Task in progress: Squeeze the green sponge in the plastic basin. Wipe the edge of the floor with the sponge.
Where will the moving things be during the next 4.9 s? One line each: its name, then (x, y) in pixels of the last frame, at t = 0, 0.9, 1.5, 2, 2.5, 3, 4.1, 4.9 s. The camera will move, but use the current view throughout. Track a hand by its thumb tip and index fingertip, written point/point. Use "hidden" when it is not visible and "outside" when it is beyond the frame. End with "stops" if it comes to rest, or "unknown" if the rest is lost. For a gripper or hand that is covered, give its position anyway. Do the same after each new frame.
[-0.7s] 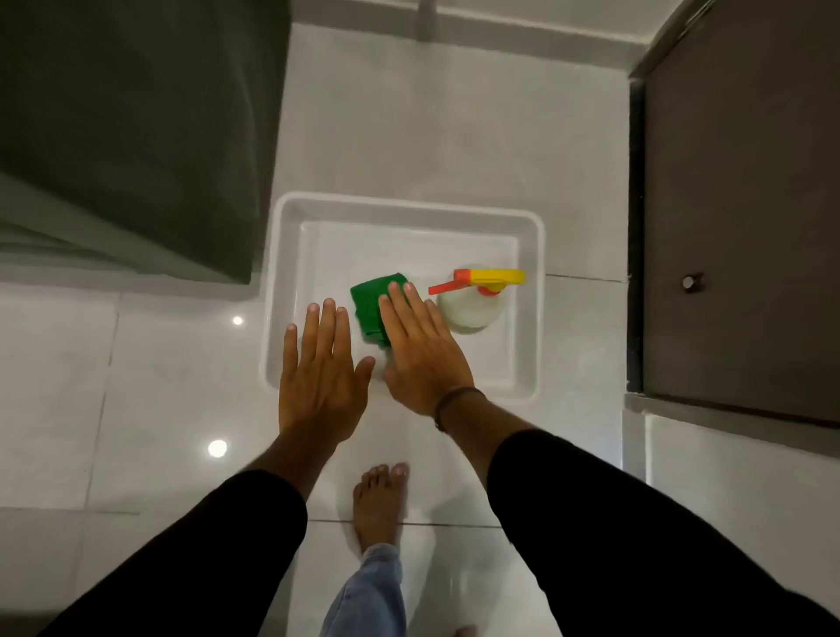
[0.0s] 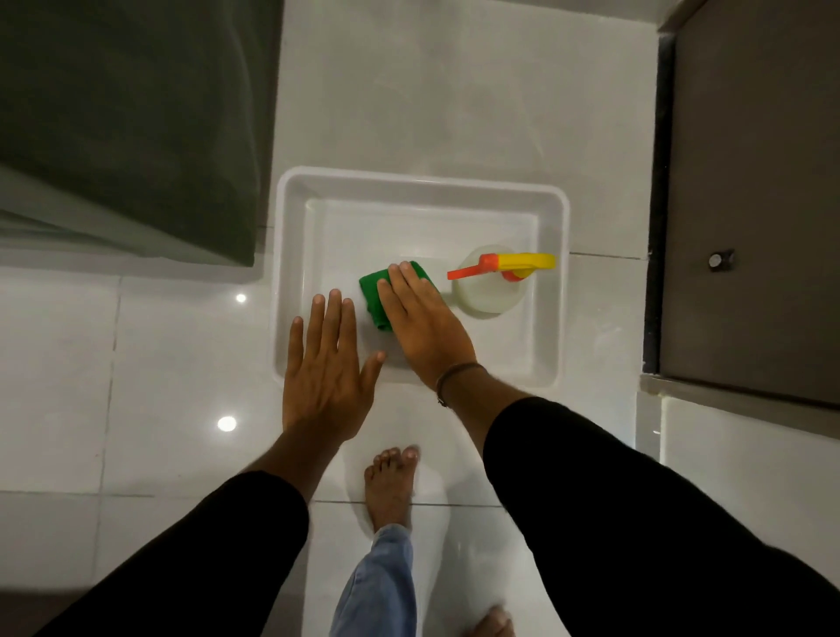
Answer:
green sponge: (395, 294) (603, 533) (611, 434) (609, 427) (618, 411) (617, 467) (615, 590) (617, 418)
left hand: (378, 352)/(341, 306) (570, 527)/(549, 473) (568, 443)/(562, 407) stops
right hand: (406, 316)/(397, 282) (590, 569)/(608, 522) (610, 453)/(617, 424) (599, 430)/(613, 407) (609, 419)/(623, 394) (614, 484)/(625, 450) (608, 588)/(617, 568) (612, 430)/(620, 401)

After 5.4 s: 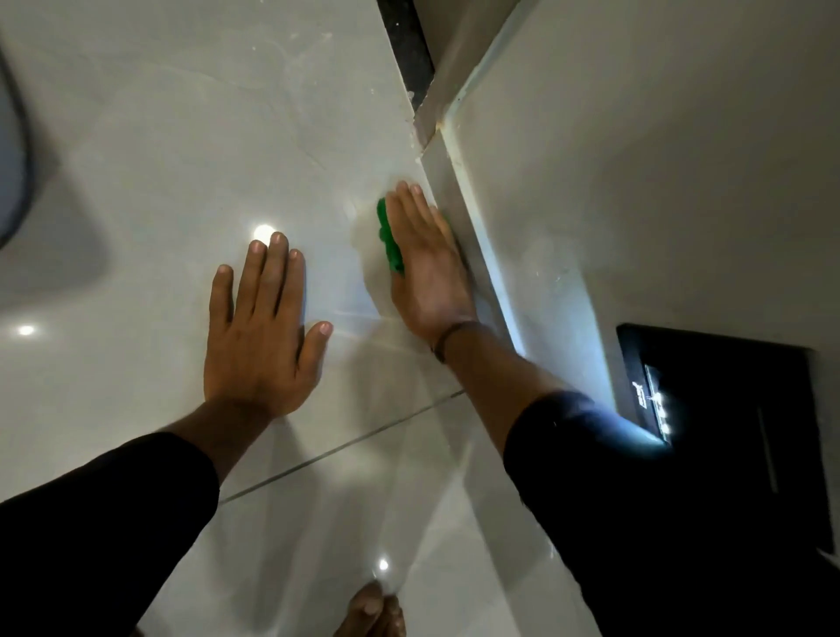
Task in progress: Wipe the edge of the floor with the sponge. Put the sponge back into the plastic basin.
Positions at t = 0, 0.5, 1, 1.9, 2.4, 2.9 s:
green sponge: (408, 232) (487, 453) (493, 482) outside hidden hidden
right hand: (422, 269)/(404, 205) (491, 474)/(475, 412) (488, 523)/(498, 461) outside unknown

